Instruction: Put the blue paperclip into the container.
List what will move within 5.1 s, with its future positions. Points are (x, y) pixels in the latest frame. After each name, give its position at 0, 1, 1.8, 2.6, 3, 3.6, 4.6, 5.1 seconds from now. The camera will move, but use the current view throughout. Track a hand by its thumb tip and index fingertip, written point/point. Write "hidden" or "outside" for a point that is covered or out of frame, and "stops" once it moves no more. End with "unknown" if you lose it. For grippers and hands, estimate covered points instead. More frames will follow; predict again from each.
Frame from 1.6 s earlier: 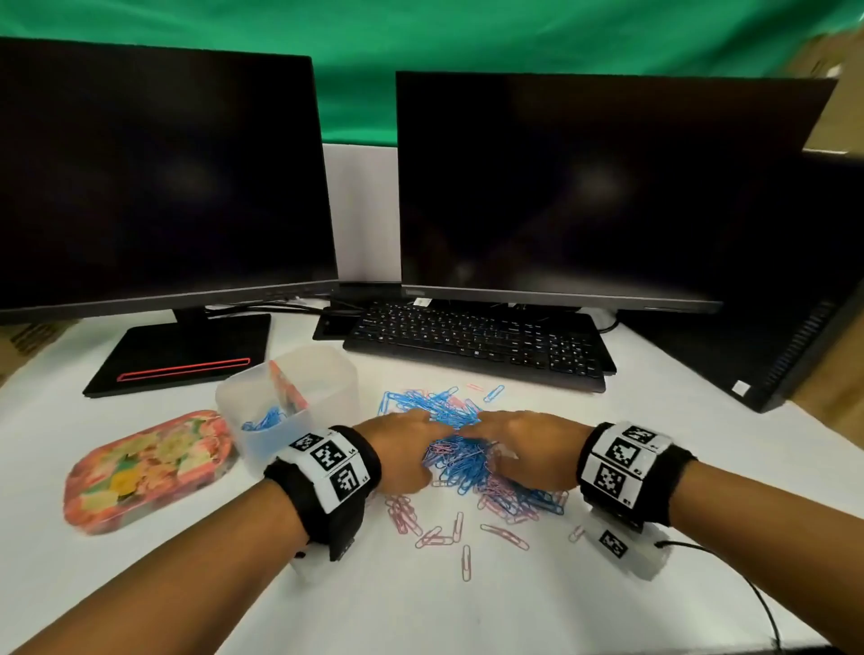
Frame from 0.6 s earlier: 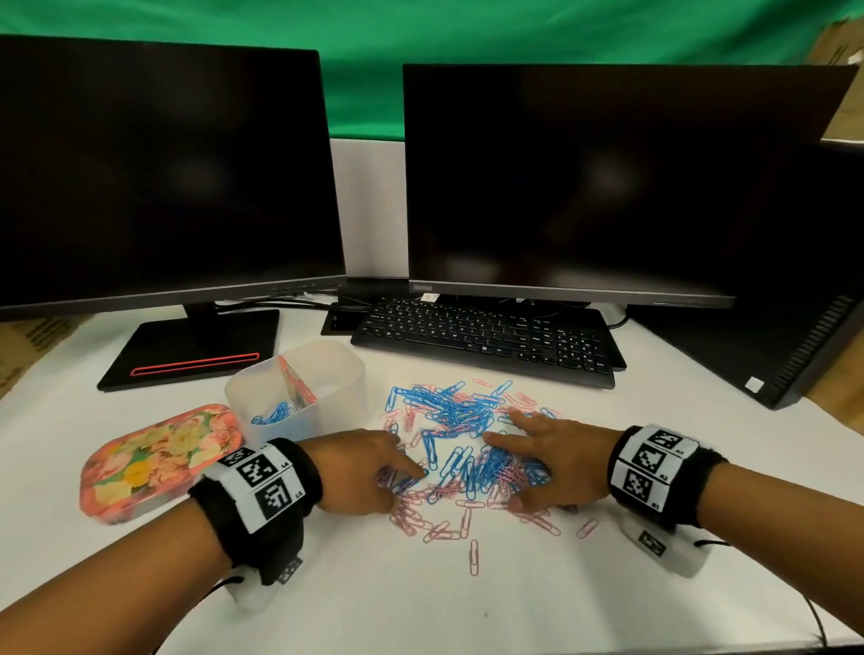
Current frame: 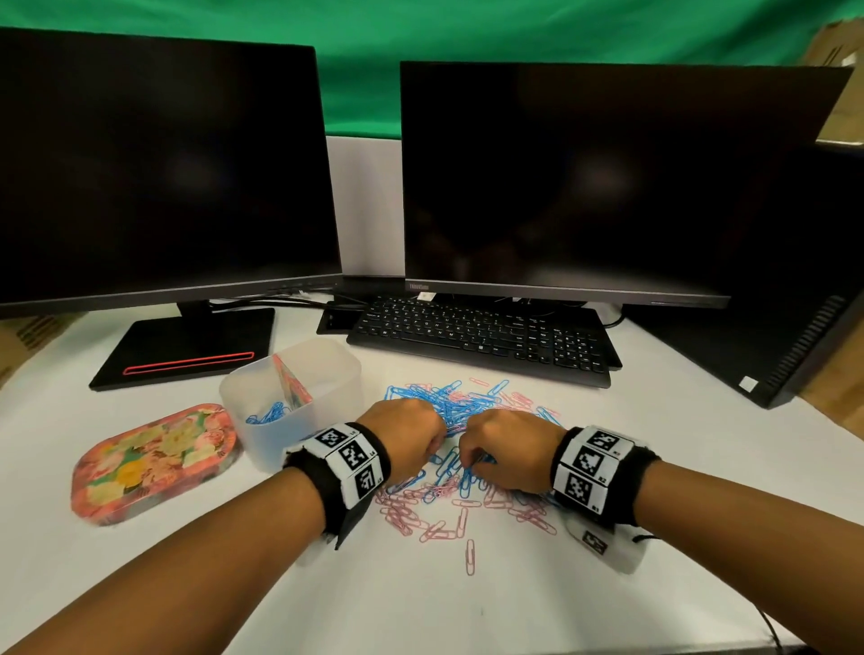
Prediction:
blue paperclip: hidden (432, 402) hidden (398, 388) hidden hidden hidden hidden
blue paperclip: hidden (493, 399) hidden hidden (344, 382) hidden hidden hidden
left hand: (423, 444)/(434, 449) (423, 390)/(441, 401) (441, 439)/(438, 441) (393, 391)/(409, 393) (267, 375)/(271, 389) (247, 370)/(260, 362) (394, 462)/(395, 469) (400, 465)/(404, 465)
right hand: (476, 464)/(467, 469) (496, 403)/(495, 391) (472, 440)/(462, 449) (471, 447)/(462, 457) (360, 381)/(359, 389) (281, 366)/(259, 363) (470, 470)/(458, 480) (477, 466)/(449, 472)

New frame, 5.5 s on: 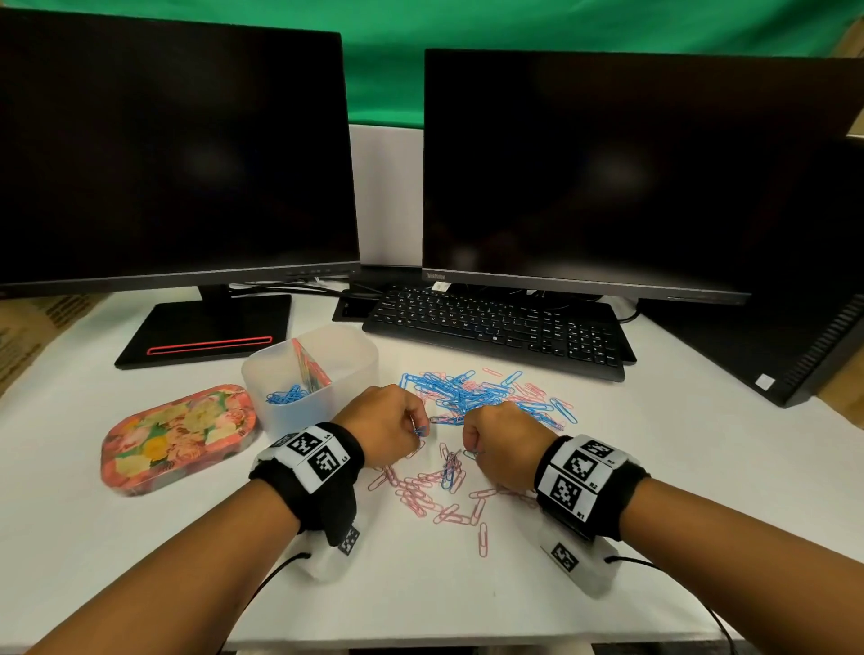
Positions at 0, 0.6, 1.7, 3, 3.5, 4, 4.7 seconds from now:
blue paperclip: hidden hidden (494, 399) (301, 373) hidden hidden hidden
left hand: (411, 439)/(427, 437) (419, 402)/(428, 404) (439, 460)/(423, 465) (283, 367)/(285, 367) (375, 382)/(390, 389) (412, 415)/(424, 425) (414, 379)/(438, 384)
right hand: (492, 446)/(468, 449) (481, 446)/(455, 446) (482, 404)/(472, 409) (316, 380)/(299, 370) (458, 396)/(439, 402) (538, 416)/(524, 419) (525, 417)/(514, 419)

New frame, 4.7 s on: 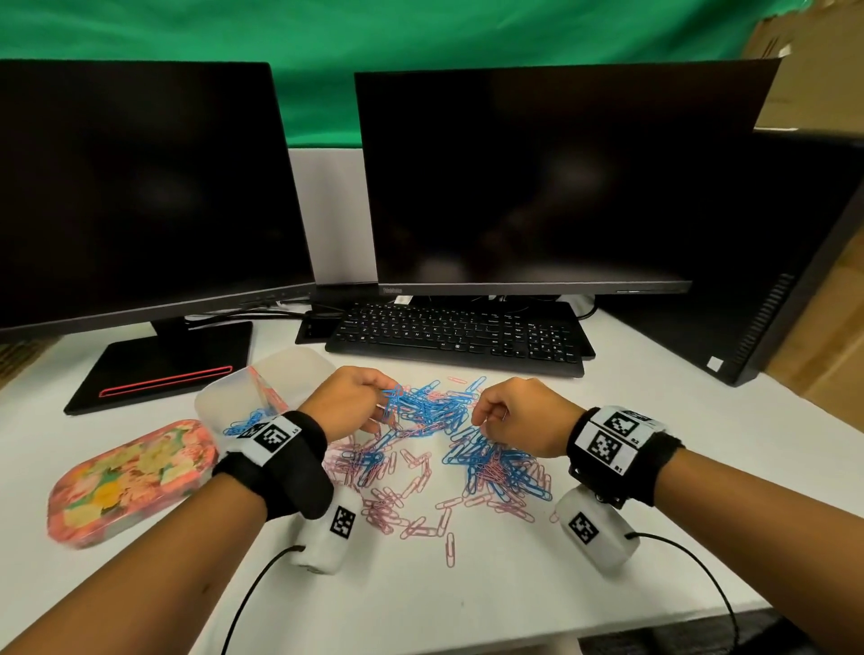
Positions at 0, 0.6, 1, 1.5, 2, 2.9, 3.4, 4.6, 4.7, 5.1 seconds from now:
small bunch of blue paperclips: (389, 401) (365, 385) (367, 394) (338, 399) (238, 380) hidden hidden hidden hidden hidden
small bunch of blue paperclips: hidden hidden hidden hidden hidden hidden hidden (350, 384) (346, 389) (351, 407)
left hand: (373, 395)/(397, 398) (362, 359)/(374, 367) (380, 361)/(389, 379) (360, 375)/(367, 378) (232, 386)/(246, 378) (341, 392)/(354, 396) (358, 445)/(367, 452) (336, 370)/(352, 373) (337, 370)/(353, 369) (366, 416)/(365, 422)
right hand: (485, 422)/(474, 425) (477, 439)/(472, 449) (468, 447)/(457, 439) (450, 426)/(450, 426) (306, 390)/(305, 380) (431, 392)/(418, 400) (436, 423)/(421, 429) (402, 427)/(400, 437) (401, 429)/(387, 434) (405, 426)/(383, 434)

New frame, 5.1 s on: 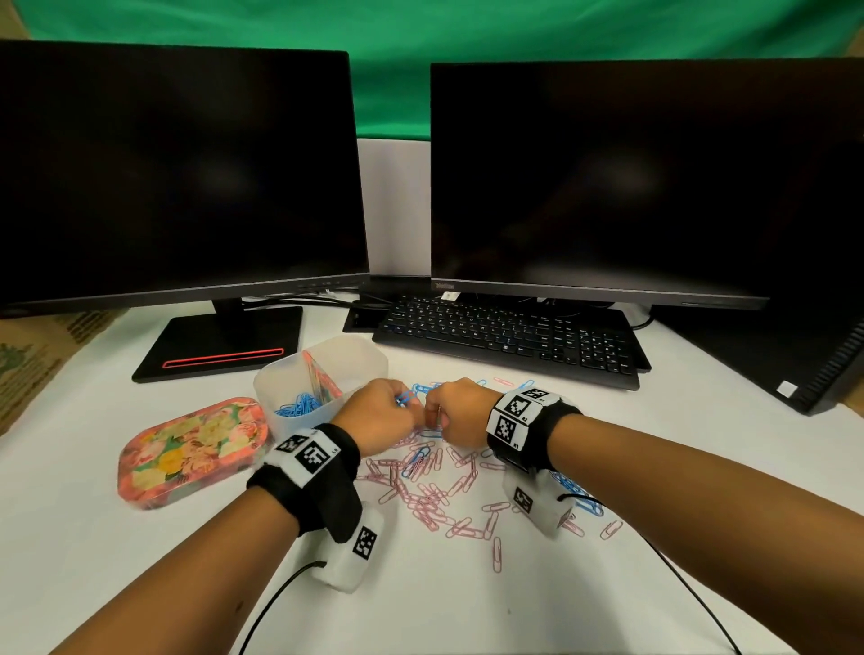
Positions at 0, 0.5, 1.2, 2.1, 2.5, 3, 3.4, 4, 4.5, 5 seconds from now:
small bunch of blue paperclips: (402, 400) (406, 398) (412, 396) (408, 384) (300, 361) hidden hidden hidden hidden hidden
left hand: (417, 410)/(414, 416) (417, 440)/(408, 443) (430, 408)/(425, 418) (428, 388)/(428, 404) (297, 359)/(303, 375) (301, 367)/(317, 357) (419, 399)/(434, 395) (445, 422)/(455, 426) (446, 413)/(464, 389) (486, 415)/(496, 409)
right hand: (453, 423)/(429, 430) (453, 416)/(439, 418) (462, 404)/(455, 407) (463, 397)/(452, 399) (373, 379)/(362, 370) (403, 362)/(392, 353) (535, 404)/(511, 405) (519, 446)/(512, 439) (516, 418)/(509, 417) (545, 411)/(527, 399)

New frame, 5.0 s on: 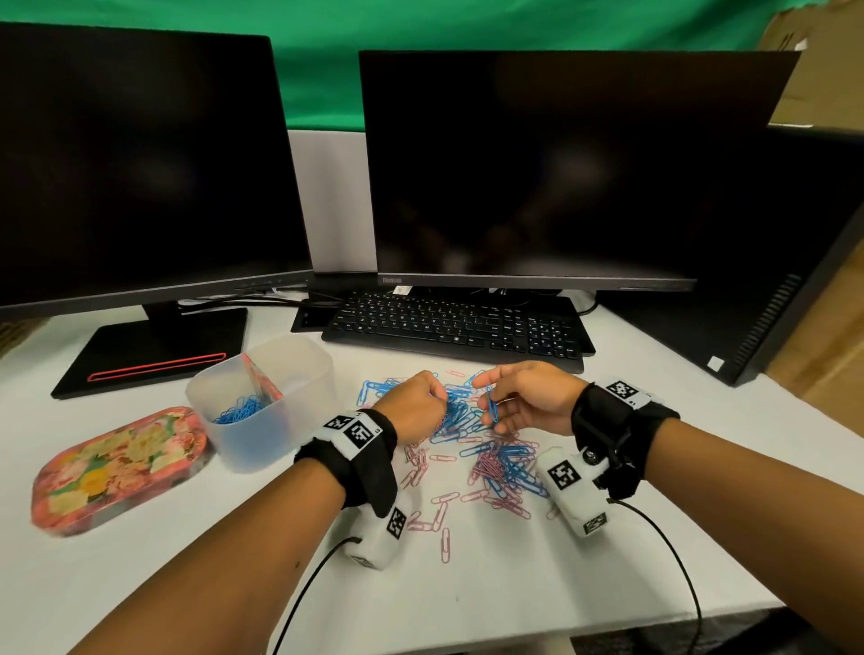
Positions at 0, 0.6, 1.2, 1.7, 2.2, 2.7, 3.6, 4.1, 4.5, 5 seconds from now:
small bunch of blue paperclips: (491, 406) (480, 414) (468, 421) (469, 416) (464, 417) (455, 416) (354, 387) hidden hidden hidden
small bunch of blue paperclips: hidden hidden (399, 397) (366, 382) (353, 377) (343, 382) (273, 366) hidden hidden hidden
left hand: (434, 408)/(444, 401) (424, 425)/(425, 433) (392, 398)/(410, 395) (365, 388)/(385, 387) (353, 389)/(376, 389) (344, 389)/(367, 392) (251, 364)/(275, 366) (218, 396)/(231, 374) (278, 351)/(298, 344) (372, 398)/(373, 393)
right hand: (492, 399)/(474, 389) (482, 433)/(477, 445) (479, 429)/(459, 435) (481, 434)/(465, 435) (478, 433)/(463, 430) (469, 426)/(447, 430) (353, 374)/(345, 392) (243, 379)/(230, 378) (372, 348)/(362, 357) (472, 385)/(454, 392)

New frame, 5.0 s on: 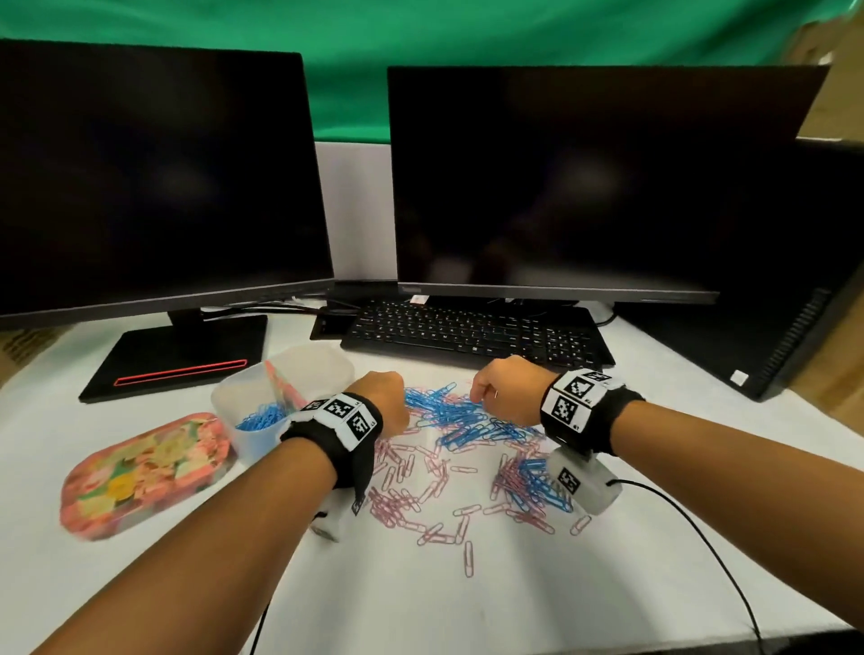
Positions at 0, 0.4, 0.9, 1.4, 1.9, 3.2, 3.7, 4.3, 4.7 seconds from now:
blue paperclip: hidden hidden hidden (418, 378) (364, 322) hidden hidden hidden hidden
tangled bunch of blue paperclips: hidden hidden hidden (483, 376) (402, 339) hidden hidden hidden hidden
left hand: (392, 407)/(393, 402) (386, 403)/(380, 399) (380, 408)/(380, 401) (411, 393)/(425, 380) (348, 333)/(374, 323) (398, 415)/(409, 417) (455, 430)/(455, 435) (437, 430)/(441, 434) (427, 411)/(449, 397)
right hand: (492, 396)/(474, 402) (477, 411)/(465, 415) (484, 399)/(477, 411) (498, 371)/(482, 368) (420, 311)/(407, 304) (483, 402)/(467, 412) (560, 444)/(545, 451) (548, 459)/(545, 471) (556, 433)/(538, 437)

